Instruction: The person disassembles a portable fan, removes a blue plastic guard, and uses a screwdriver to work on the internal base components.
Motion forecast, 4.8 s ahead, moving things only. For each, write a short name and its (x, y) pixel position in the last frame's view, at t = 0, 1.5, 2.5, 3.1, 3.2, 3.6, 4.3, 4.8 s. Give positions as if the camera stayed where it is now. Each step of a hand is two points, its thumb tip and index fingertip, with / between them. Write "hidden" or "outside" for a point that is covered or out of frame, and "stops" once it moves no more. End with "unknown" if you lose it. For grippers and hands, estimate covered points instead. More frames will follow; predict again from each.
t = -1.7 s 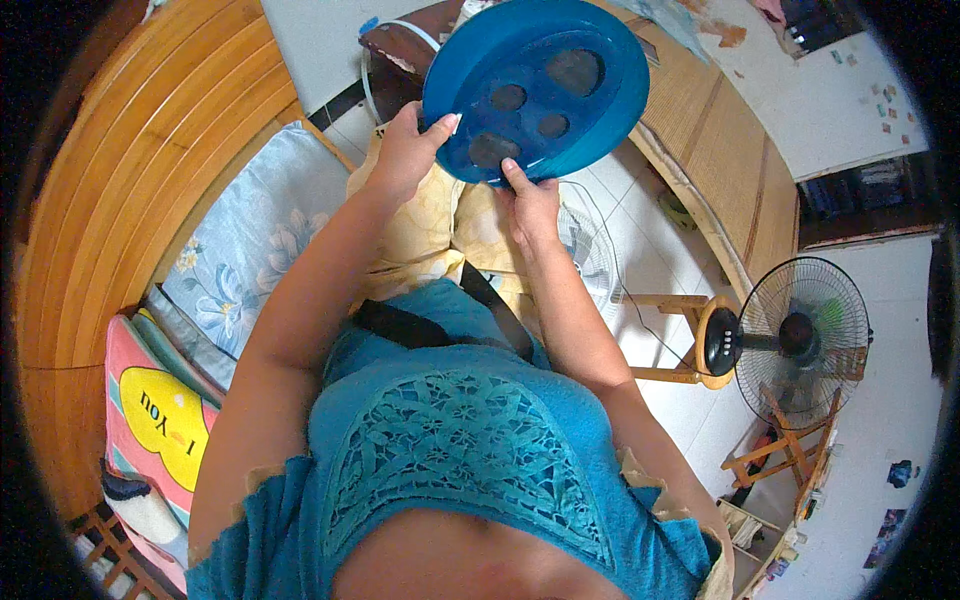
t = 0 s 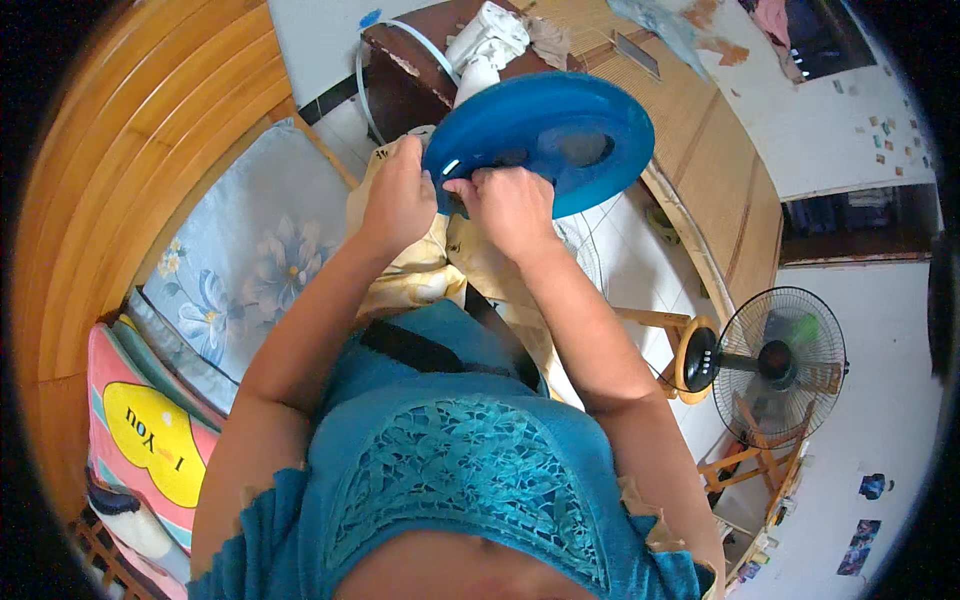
blue plastic fan base cover: (540, 144) (510, 109) (509, 96) (512, 135) (499, 139) (517, 148) (515, 157) (527, 161)
white fan body with oval base: (487, 72) (513, 108) (512, 90) (525, 15) (511, 21) (515, 30) (524, 30) (539, 35)
left hand: (418, 176)/(420, 150) (412, 176)/(420, 135) (419, 154)/(411, 119) (535, 99)/(540, 33) (536, 110)/(549, 62) (527, 130)/(566, 95) (520, 128)/(562, 100) (516, 122)/(565, 94)
right hand: (451, 189)/(481, 198) (530, 184)/(555, 174) (626, 145)/(655, 136) (589, 80)/(597, 50) (594, 114)/(605, 77) (562, 137)/(572, 107) (549, 139)/(554, 124) (552, 151)/(562, 122)

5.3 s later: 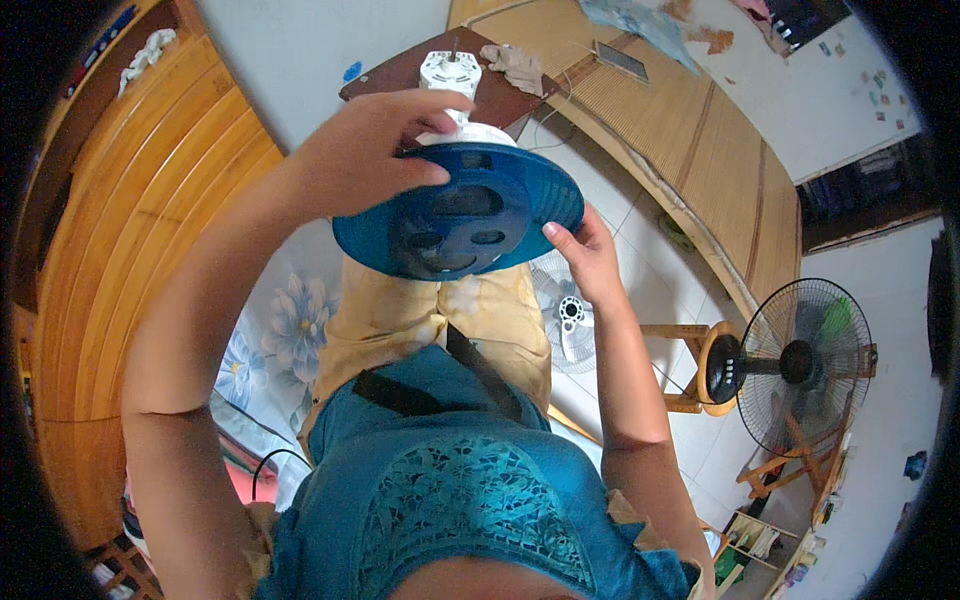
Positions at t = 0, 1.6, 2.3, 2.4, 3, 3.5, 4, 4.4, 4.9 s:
blue plastic fan base cover: (458, 211) (450, 156) (491, 154) (494, 159) (464, 162) (452, 195) (453, 225) (460, 225) (449, 221)
white fan body with oval base: (454, 117) (452, 145) (496, 154) (500, 161) (471, 161) (442, 99) (446, 125) stops
left hand: (426, 178)/(463, 112) (394, 230)/(380, 197) (400, 219)/(402, 200) (411, 227)/(410, 205) (396, 240)/(386, 212) (395, 261)/(381, 232) (408, 222)/(402, 163) (405, 224)/(391, 182) (380, 282)/(369, 235)
right hand: (541, 232)/(554, 195) (497, 230)/(502, 213) (521, 231)/(521, 215) (524, 234)/(525, 217) (502, 241)/(504, 219) (491, 261)/(497, 239) (519, 237)/(533, 191) (516, 236)/(528, 195) (502, 280)/(509, 252)

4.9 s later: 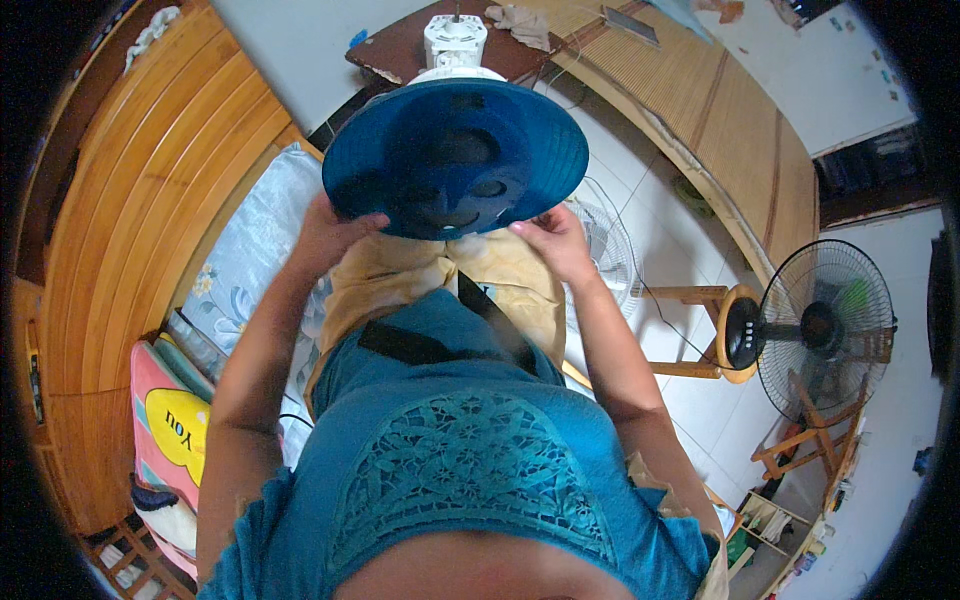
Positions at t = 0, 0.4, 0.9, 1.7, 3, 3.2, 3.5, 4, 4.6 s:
blue plastic fan base cover: (456, 159) (460, 115) (463, 135) (465, 133) outside outside (460, 15) (472, 29) (474, 36)
white fan body with oval base: (456, 64) (464, 100) (449, 39) (449, 41) outside outside (454, 14) (471, 27) (475, 34)
left hand: (385, 219)/(375, 176) (407, 191)/(393, 176) (436, 216)/(417, 184) (418, 212)/(402, 186) outside outside outside outside outside
right hand: (513, 221)/(519, 193) (504, 186)/(516, 171) (510, 194)/(522, 175) (614, 131)/(572, 117) (548, 9)/outside (543, 46)/(515, 24) (518, 33)/(488, 19) (521, 54)/(494, 40) (534, 59)/(509, 46)

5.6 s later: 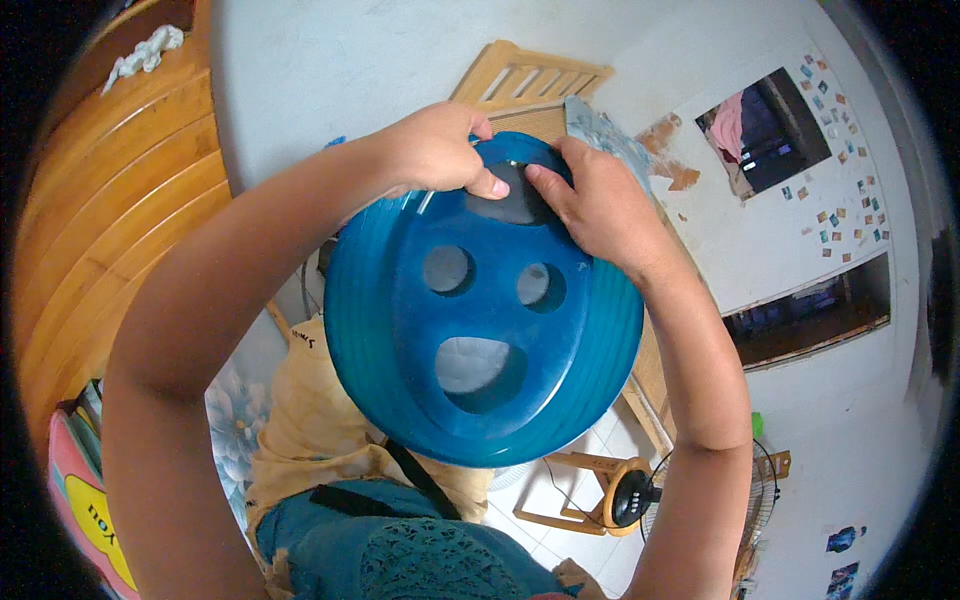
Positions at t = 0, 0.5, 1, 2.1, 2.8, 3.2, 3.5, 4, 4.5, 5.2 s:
blue plastic fan base cover: (485, 300) (485, 290) (460, 297) (402, 422) (432, 476) (428, 505) (432, 461) (409, 397) (419, 422) (369, 324)
white fan body with oval base: (486, 297) (494, 290) (462, 294) (445, 342) (458, 374) (465, 373) (475, 319) (432, 280) (432, 308) hidden
left hand: (498, 190)/(484, 142) (499, 190)/(486, 147) (473, 193)/(481, 140) (381, 362)/(404, 331) (399, 430)/(433, 409) (378, 456)/(405, 449) (386, 425)/(352, 348) (313, 410)/(313, 397) (312, 392)/(329, 384) (240, 351)/(260, 340)
right hand: (533, 174)/(557, 167) (526, 157)/(557, 160) (530, 189)/(521, 151) (479, 350)/(466, 337) (491, 365)/(442, 350) (508, 360)/(458, 338) (509, 321)/(460, 311) (475, 313)/(432, 318) (470, 322)/(429, 331) (471, 312)/(437, 322)

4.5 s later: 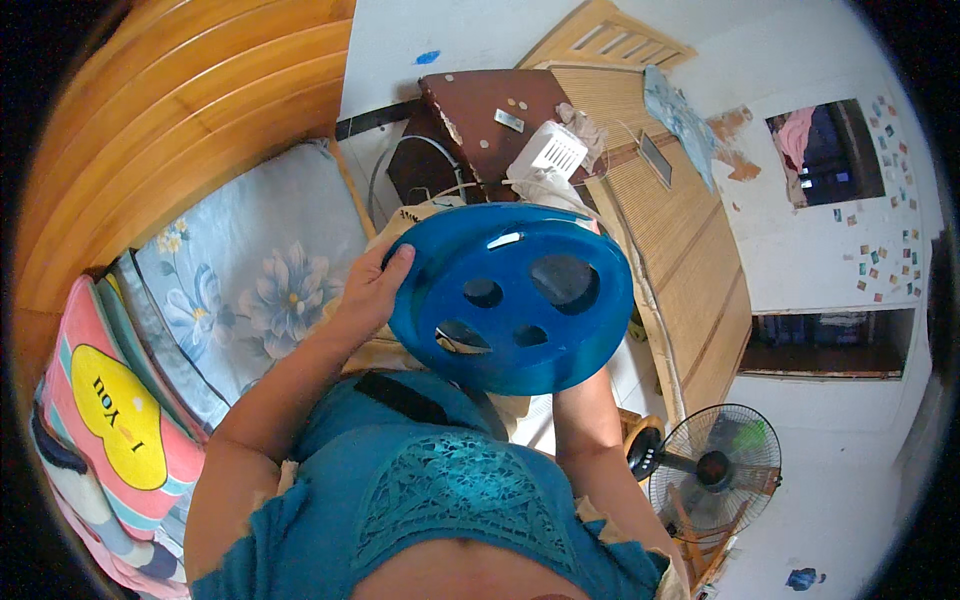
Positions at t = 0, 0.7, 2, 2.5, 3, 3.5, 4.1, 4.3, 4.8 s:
blue plastic fan base cover: (509, 298) (483, 198) (358, 181) (348, 182) (354, 178) (420, 120) (482, 95) (491, 96) (509, 87)
white fan body with oval base: (549, 190) hidden (584, 235) (581, 227) (591, 218) (601, 233) (613, 261) (613, 262) (611, 253)
left hand: (409, 249)/(423, 250) (344, 195)/(358, 197) (290, 221)/(298, 219) (293, 225)/(296, 226) (301, 221)/(301, 217) (344, 159)/(345, 155) (424, 113)/(422, 112) (440, 107)/(435, 110) (460, 95)/(453, 100)
right hand: (579, 212)/(543, 209) (576, 208)/(547, 207) (620, 196)/(608, 188) (623, 194)/(599, 180) (641, 201)/(591, 184) (644, 229)/(578, 216) (649, 266)/(590, 250) stops

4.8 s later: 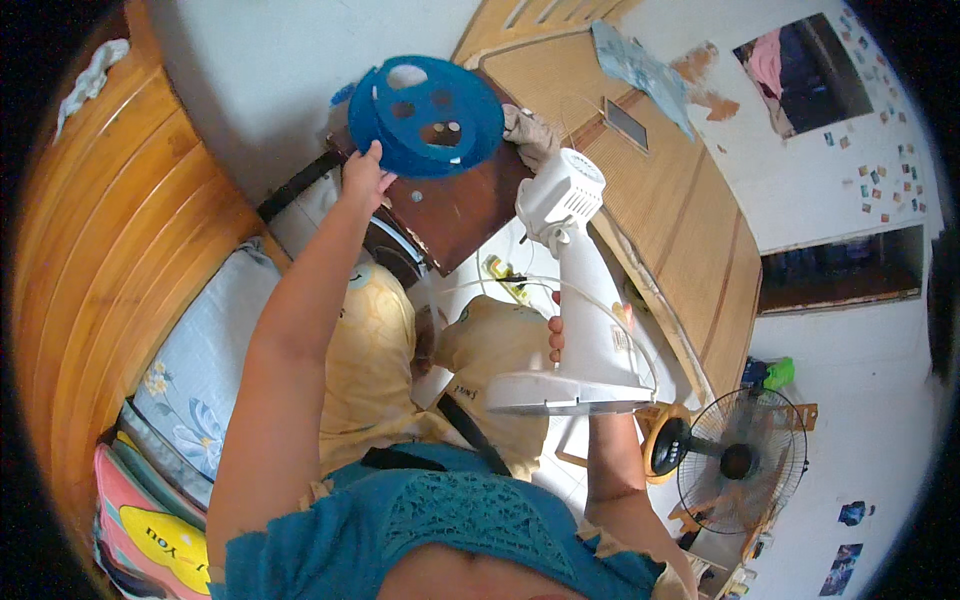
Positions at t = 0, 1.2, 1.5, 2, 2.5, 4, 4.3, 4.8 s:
blue plastic fan base cover: (426, 117) (495, 138) (497, 163) (615, 228) (521, 384) (552, 373) stops
white fan body with oval base: (588, 304) (431, 292) (424, 299) (435, 264) (450, 249) (416, 228) (433, 248) (541, 246)
left hand: (377, 140)/(374, 143) (380, 177)/(398, 177) (390, 185)/(399, 181) (408, 216)/(410, 194) (418, 320)/(416, 292) (311, 311)/(322, 290) (355, 305)/(353, 282) (495, 253)/(486, 197)
right hand: (634, 304)/(561, 298) (426, 260)/(420, 255) (506, 272)/(498, 240) (644, 292)/(631, 275) (536, 402)/(533, 394) (396, 326)/(412, 285) (448, 322)/(465, 269) (595, 244)/(597, 218)

